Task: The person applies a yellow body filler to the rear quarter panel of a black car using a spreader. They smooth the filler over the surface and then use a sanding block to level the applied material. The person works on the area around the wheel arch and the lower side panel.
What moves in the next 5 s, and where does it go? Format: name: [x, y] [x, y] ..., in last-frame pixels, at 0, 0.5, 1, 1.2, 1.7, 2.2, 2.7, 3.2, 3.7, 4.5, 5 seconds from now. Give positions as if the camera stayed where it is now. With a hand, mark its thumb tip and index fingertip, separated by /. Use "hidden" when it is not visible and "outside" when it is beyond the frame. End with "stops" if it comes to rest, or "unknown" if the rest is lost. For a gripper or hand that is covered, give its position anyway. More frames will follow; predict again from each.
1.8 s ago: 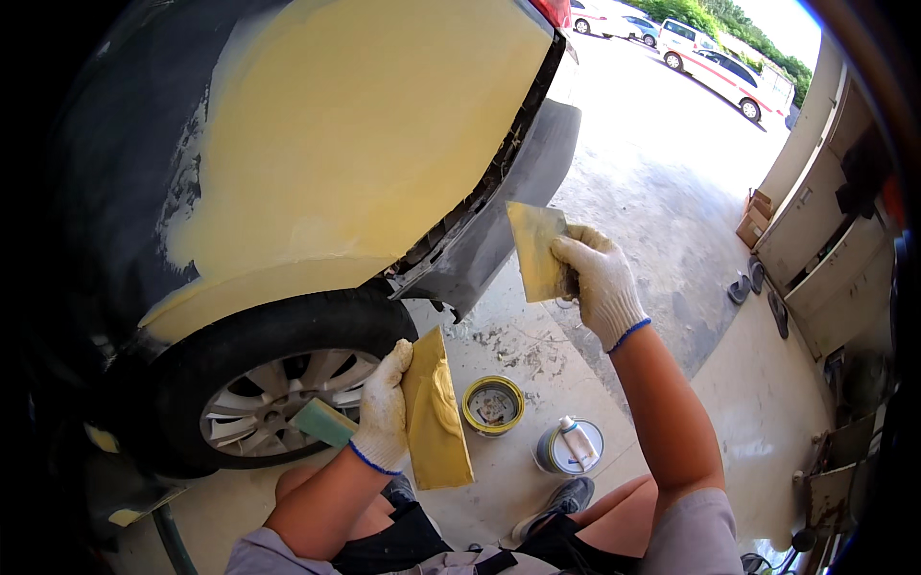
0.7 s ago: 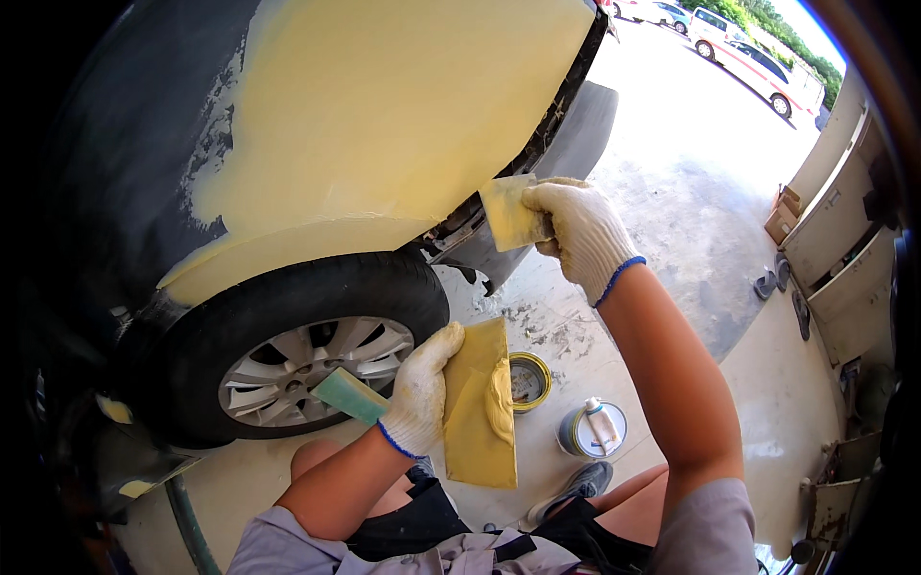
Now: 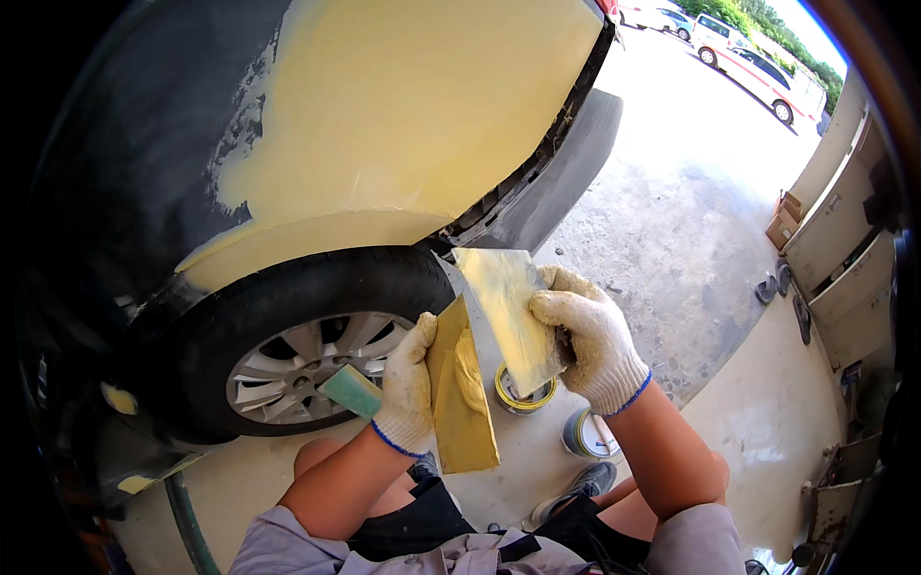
metal filler spreader: [512, 316] [550, 239] [520, 212] [499, 222] [471, 268] [513, 351] [534, 333] [605, 354] [573, 387] [640, 353] [564, 414]
wide yellow filler mixing plate: [460, 391] [463, 394] [464, 396] [462, 400] [457, 408] [480, 409] [511, 420] [495, 334] [550, 378] [538, 409] [521, 404]
left hand: [426, 308]/[461, 312] [422, 311]/[457, 327] [423, 312]/[457, 325] [422, 309]/[460, 325] [419, 309]/[463, 327] [452, 322]/[489, 325] [478, 346]/[508, 349] [454, 336]/[459, 306] [527, 407]/[529, 364] [516, 384]/[532, 370] [492, 353]/[536, 346]
right hand: [538, 298]/[519, 286] [571, 236]/[561, 234] [537, 199]/[530, 198] [515, 204]/[513, 205] [486, 250]/[484, 253] [534, 334]/[516, 318] [538, 343]/[518, 348] [620, 359]/[606, 347] [586, 395]/[577, 379] [646, 376]/[645, 348] [568, 429]/[566, 412]

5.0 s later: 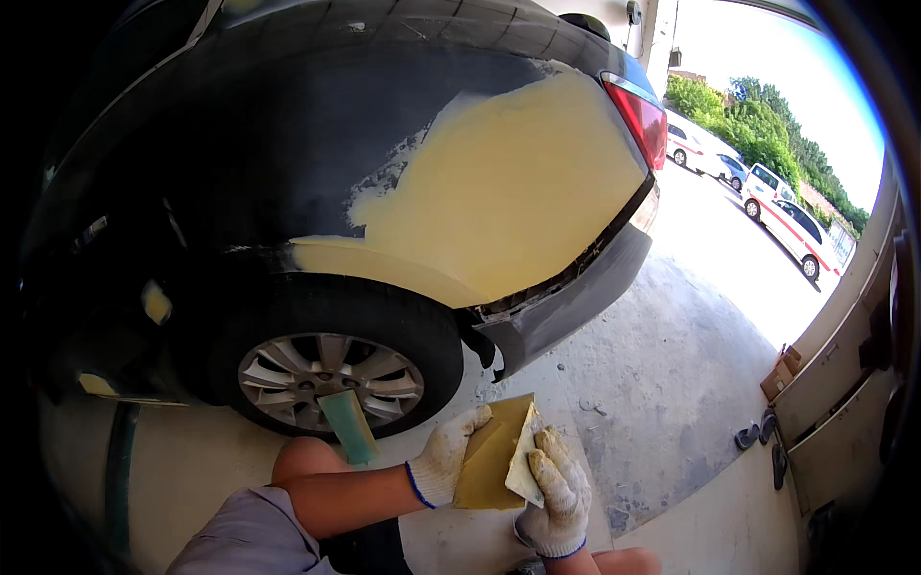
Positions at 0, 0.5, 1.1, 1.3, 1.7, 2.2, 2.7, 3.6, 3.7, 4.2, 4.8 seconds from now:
metal filler spreader: [527, 460] [539, 412] [455, 429] [410, 435] [240, 466] [260, 406] [179, 294] [180, 304] [177, 300] [183, 310] [189, 323]
wide yellow filler mixing plate: [494, 456] [488, 460] [453, 432] [291, 420] [182, 459] [153, 466] [147, 448] [142, 454] stops
left hand: [484, 409]/[518, 415] [474, 409]/[490, 405] [420, 383]/[446, 381] [242, 390]/[262, 378] [156, 456]/[163, 435] [117, 461]/[130, 450] [122, 434]/[133, 428] stops
right hand: [526, 476]/[529, 456] [542, 422]/[524, 402] [501, 423]/[479, 421] [422, 431]/[414, 407] [277, 492]/[226, 486] [263, 403]/[261, 377] [195, 326]/[162, 310] [199, 334]/[166, 320] [196, 330]/[163, 316] [202, 339]/[168, 325] [211, 344]/[186, 329]

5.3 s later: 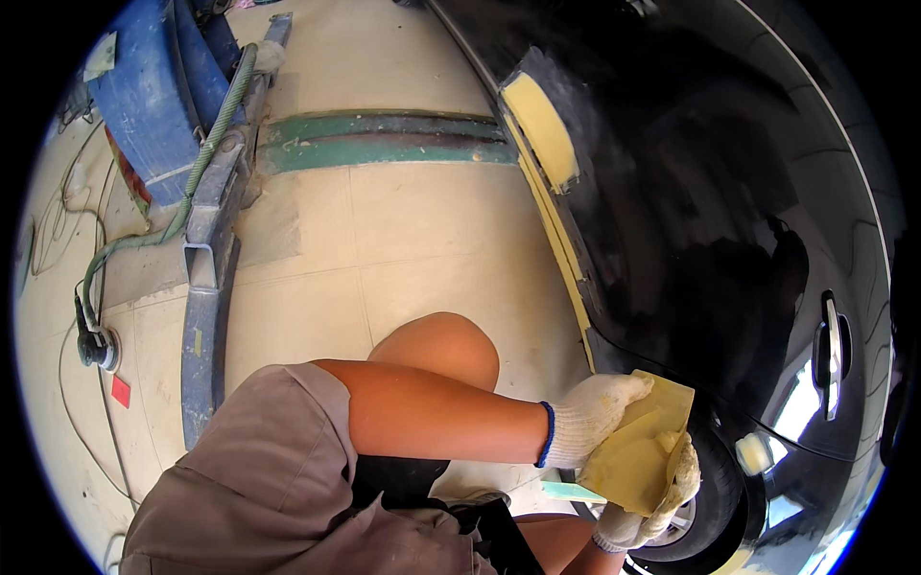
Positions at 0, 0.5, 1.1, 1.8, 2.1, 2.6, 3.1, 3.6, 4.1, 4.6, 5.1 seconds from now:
metal filler spreader: [673, 463] [676, 467] [595, 445] [600, 461] [629, 471] [538, 418] [522, 334] [524, 380] [533, 356] [560, 334] [571, 342]
wide yellow filler mixing plate: [638, 443] [603, 474] [631, 369] [559, 466] [646, 345] [748, 221] [758, 233] [780, 258] [848, 240] [882, 239] [881, 226]
left hand: [647, 380]/[662, 401] [640, 423]/[633, 436] [609, 364]/[617, 350] [575, 459]/[583, 444] [673, 309]/[676, 313] [761, 188]/[760, 207] [791, 191]/[794, 200] [812, 231]/[810, 249] [880, 274]/[878, 304] unknown
right hand: [660, 487]/[677, 455] [678, 450]/[666, 422] [603, 463]/[608, 441] [602, 472]/[608, 451] [633, 485]/[642, 462] [547, 420]/[543, 408] [532, 341]/[532, 329] [525, 388]/[536, 385] [532, 364]/[540, 366] [560, 339]/[568, 343] [569, 347]/[575, 349]

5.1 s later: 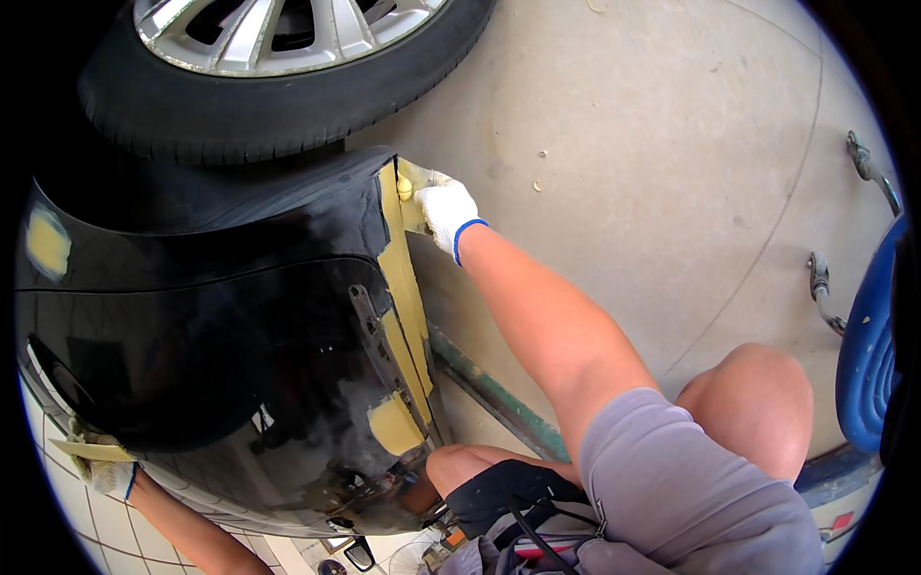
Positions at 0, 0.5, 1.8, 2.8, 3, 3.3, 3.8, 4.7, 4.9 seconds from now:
metal filler spreader: [414, 196] [421, 213] [407, 199] [400, 196] [402, 188] [411, 224] [408, 210] [407, 204] [405, 198]
left hand: [75, 450]/[73, 418] [69, 454]/[66, 420] [68, 451]/[57, 426] stops
right hand: [418, 193]/[412, 176] [424, 209]/[420, 190] [417, 198]/[405, 172] [408, 192]/[397, 168] [407, 198]/[399, 168] [419, 237]/[410, 207] [417, 231]/[410, 198] [416, 215]/[406, 183] [412, 220]/[405, 186]

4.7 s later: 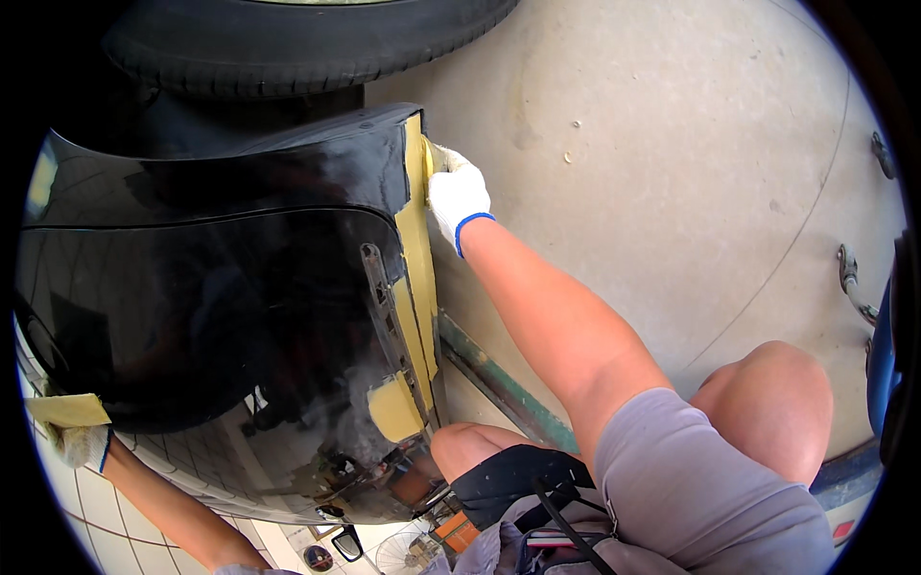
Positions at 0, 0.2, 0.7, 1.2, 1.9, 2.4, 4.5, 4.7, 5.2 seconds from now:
metal filler spreader: [429, 168] [427, 162] [444, 221] [430, 199] [430, 206] [439, 212] [455, 220] [440, 208] [456, 231]
right hand: [437, 180]/[428, 147] [433, 185]/[428, 150] [449, 228]/[443, 196] [430, 228]/[426, 192] [440, 216]/[428, 183] [447, 226]/[436, 194] [460, 220]/[452, 202] [444, 209]/[434, 193] [462, 228]/[453, 212]

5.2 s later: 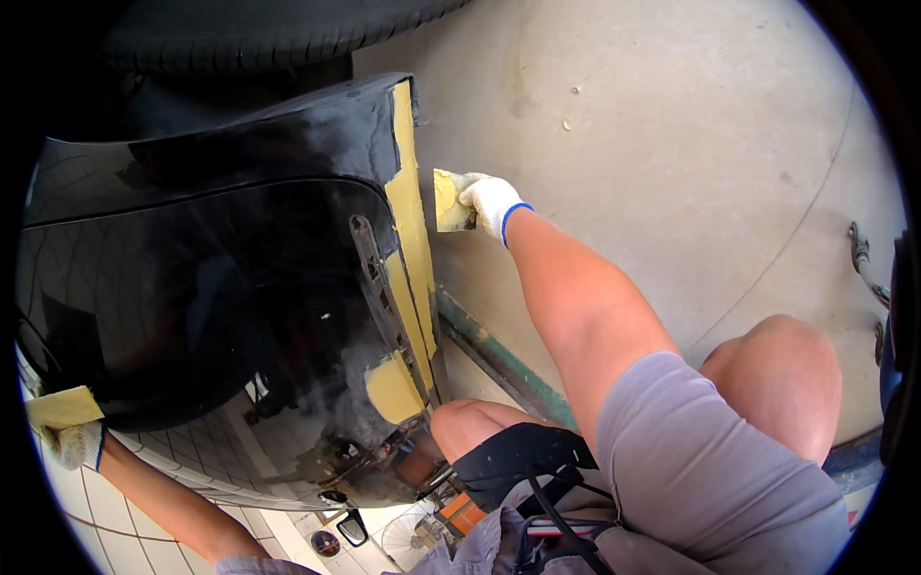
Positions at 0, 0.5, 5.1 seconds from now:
metal filler spreader: [453, 200] [466, 198] [439, 223]
right hand: [460, 197]/[450, 181] [472, 197]/[461, 181] [440, 229]/[432, 209]

